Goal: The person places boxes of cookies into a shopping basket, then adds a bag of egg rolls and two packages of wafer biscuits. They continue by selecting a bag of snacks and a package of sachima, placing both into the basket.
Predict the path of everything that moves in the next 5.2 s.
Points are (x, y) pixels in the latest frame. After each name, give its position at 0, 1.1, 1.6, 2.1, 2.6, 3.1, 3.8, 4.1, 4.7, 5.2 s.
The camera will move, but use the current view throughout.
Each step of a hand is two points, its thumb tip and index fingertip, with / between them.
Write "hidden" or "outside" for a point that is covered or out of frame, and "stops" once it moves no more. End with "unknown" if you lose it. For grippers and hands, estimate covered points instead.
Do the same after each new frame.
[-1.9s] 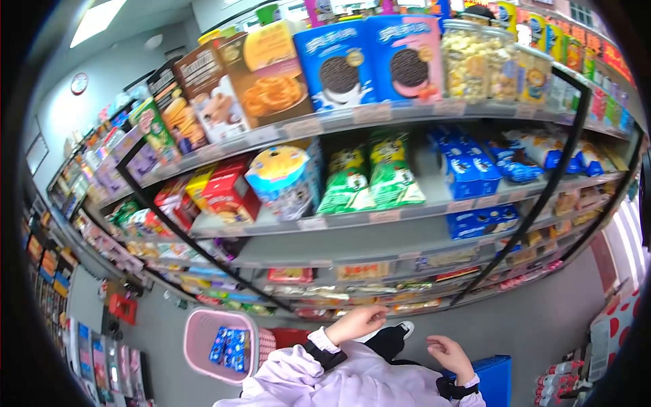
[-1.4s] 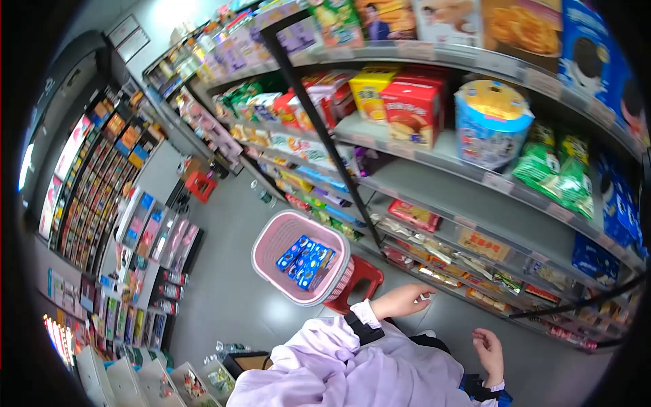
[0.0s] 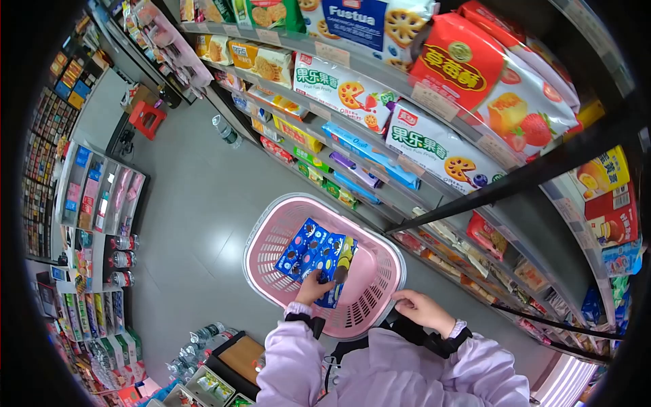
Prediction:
blue and lime Oreo box: (339, 271) (567, 327) (581, 294) stops
blue and white Oreo box: (330, 258) (330, 258) (330, 258) (330, 258) (330, 258) (330, 258) (330, 258) (340, 260) (359, 299) (494, 334)
left hand: (336, 283)/(320, 271) (558, 339)/(569, 318) (577, 300)/(585, 277) (581, 310)/(594, 292) (470, 331)/(472, 314) (346, 281)/(341, 274) (329, 269)/(327, 265) (339, 273)/(328, 267) (342, 319)/(341, 294) (462, 350)/(471, 318)
right hand: (398, 308)/(394, 296) (579, 349)/(589, 332) (585, 320)/(594, 310) (572, 336)/(582, 328) (517, 341)/(519, 332) (426, 312)/(421, 301) (400, 299)/(396, 292) (405, 304)/(401, 296) (408, 304)/(414, 269) (526, 338)/(528, 315)

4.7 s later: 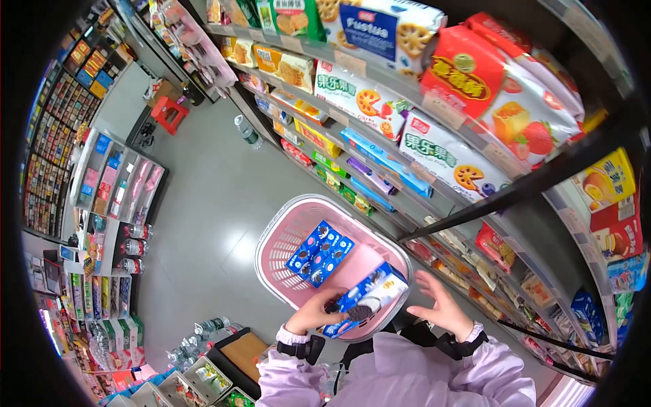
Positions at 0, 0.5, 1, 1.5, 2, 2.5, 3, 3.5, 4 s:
blue and white Oreo box: (364, 300) (496, 346) (575, 287) (565, 267) (568, 261) stops
blue and white Oreo box: (331, 261) (331, 261) (331, 261) (331, 261) (331, 261) (331, 261) (331, 261) (346, 267) (426, 323)
left hand: (346, 317)/(347, 294) (461, 358)/(472, 326) (554, 282)/(561, 249) (549, 256)/(551, 235) (427, 305)/(428, 298) (329, 279)/(326, 273) (333, 269)/(327, 265) (346, 276)/(336, 272) (397, 343)/(411, 314)
right hand: (411, 307)/(419, 274) (526, 351)/(530, 329) (586, 312)/(596, 301) (581, 291)/(584, 286) (505, 340)/(518, 317) (441, 324)/(445, 301) (433, 321)/(437, 302) (435, 320)/(437, 305) (460, 334)/(467, 299)

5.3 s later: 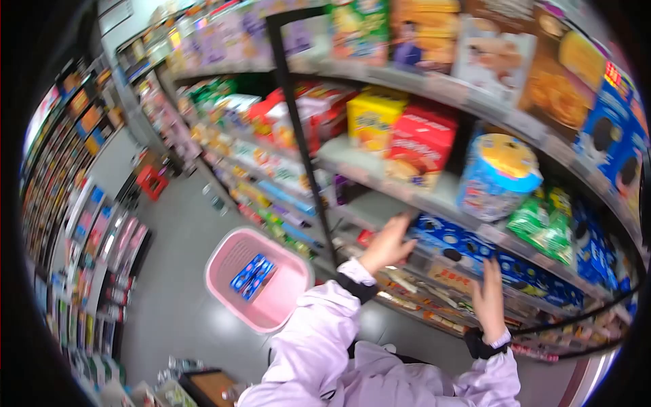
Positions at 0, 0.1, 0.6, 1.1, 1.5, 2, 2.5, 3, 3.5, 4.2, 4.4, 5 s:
blue and pink-purple Oreo box: (257, 280) (257, 280) (257, 280) (259, 276) (250, 271) (275, 299) (365, 281) (377, 209) (373, 201) (391, 208) (395, 212) (392, 206)
left hand: (412, 241)/(410, 212) (397, 252)/(394, 227) (267, 288)/(268, 284) (239, 281)/(236, 276) (235, 276)/(235, 277) (238, 301)/(253, 288) (303, 282)/(314, 258) (329, 202)/(328, 185) (334, 209)/(319, 182) (354, 209)/(343, 183) (356, 212)/(347, 191) (363, 206)/(361, 184)
right hand: (477, 284)/(488, 262) (466, 293)/(474, 269) (334, 306)/(334, 297) (316, 306)/(318, 300) (305, 300)/(307, 295) (304, 295)/(307, 279) (412, 295)/(417, 275) (411, 245)/(430, 218) (407, 222)/(419, 204) (423, 229)/(431, 216) (423, 226)/(432, 214) (418, 220)/(427, 203)

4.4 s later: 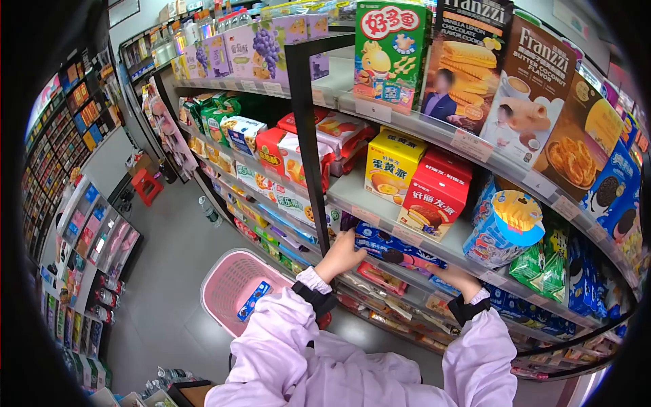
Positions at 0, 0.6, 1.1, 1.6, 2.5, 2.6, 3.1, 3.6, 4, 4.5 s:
blue, pink and yellow Oreo box: (253, 301) (253, 301) (253, 301) (253, 301) (263, 301) (264, 304) (272, 317) (349, 317) (403, 255) (391, 249)
left hand: (362, 250)/(354, 227) (369, 244)/(367, 220) (348, 263)/(349, 246) (262, 319)/(261, 315) (257, 305)/(249, 304) (258, 305)/(253, 306) (245, 317)/(254, 305) (315, 323)/(328, 301) (372, 254)/(388, 232) (372, 293)/(381, 280)
right hand: (428, 266)/(436, 253) (422, 259)/(431, 242) (412, 269)/(416, 246) (334, 323)/(333, 312) (320, 338)/(321, 333) (319, 337)/(320, 332) (304, 325)/(314, 307) (380, 336)/(388, 308) (429, 280)/(442, 260) (426, 321)/(435, 305)

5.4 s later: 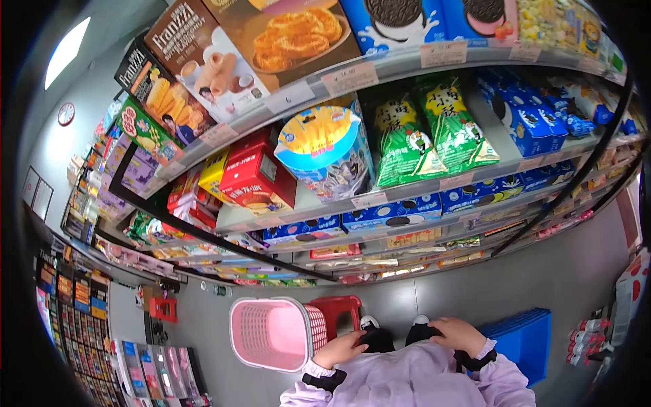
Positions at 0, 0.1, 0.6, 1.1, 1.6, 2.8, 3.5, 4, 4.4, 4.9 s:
left hand: (367, 347)/(365, 332) (369, 352)/(367, 337) (343, 369)/(342, 354) outside/(266, 400) outside outside (181, 370)/(182, 366) (169, 341)/(172, 337) (161, 321)/(163, 316) (168, 312)/(173, 307)
right hand: (433, 340)/(430, 325) (435, 341)/(432, 327) (407, 361)/(406, 347) (292, 405)/(292, 395) outside/(267, 399) (210, 403)/(210, 398) (188, 351)/(189, 347) (178, 328)/(181, 325) (166, 324)/(169, 319) (172, 328)/(176, 324)

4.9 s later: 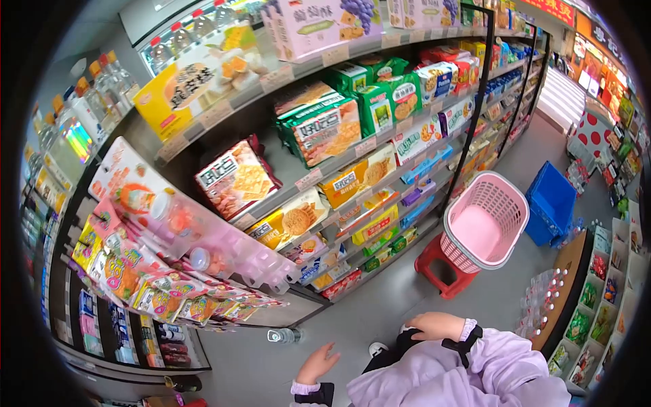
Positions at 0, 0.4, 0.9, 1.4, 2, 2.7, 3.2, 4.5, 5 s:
white and orange egg roll bag: (331, 277) (331, 277) (331, 277) (331, 277) (331, 277) (331, 277) (331, 270) (443, 281) (489, 250)
left hand: (339, 356)/(332, 343) (375, 339)/(370, 329) (390, 319)/(383, 310) (379, 341)/(372, 333) (357, 318)/(357, 314) (323, 284)/(316, 282) (324, 281)/(321, 280) (417, 293)/(413, 289) (466, 262)/(461, 261)
right hand: (413, 338)/(408, 327) (439, 330)/(434, 320) (468, 304)/(464, 295) (461, 316)/(458, 308) (406, 312)/(407, 310) (353, 284)/(357, 277) (349, 267)/(350, 263) (480, 290)/(479, 282) (521, 253)/(519, 248)

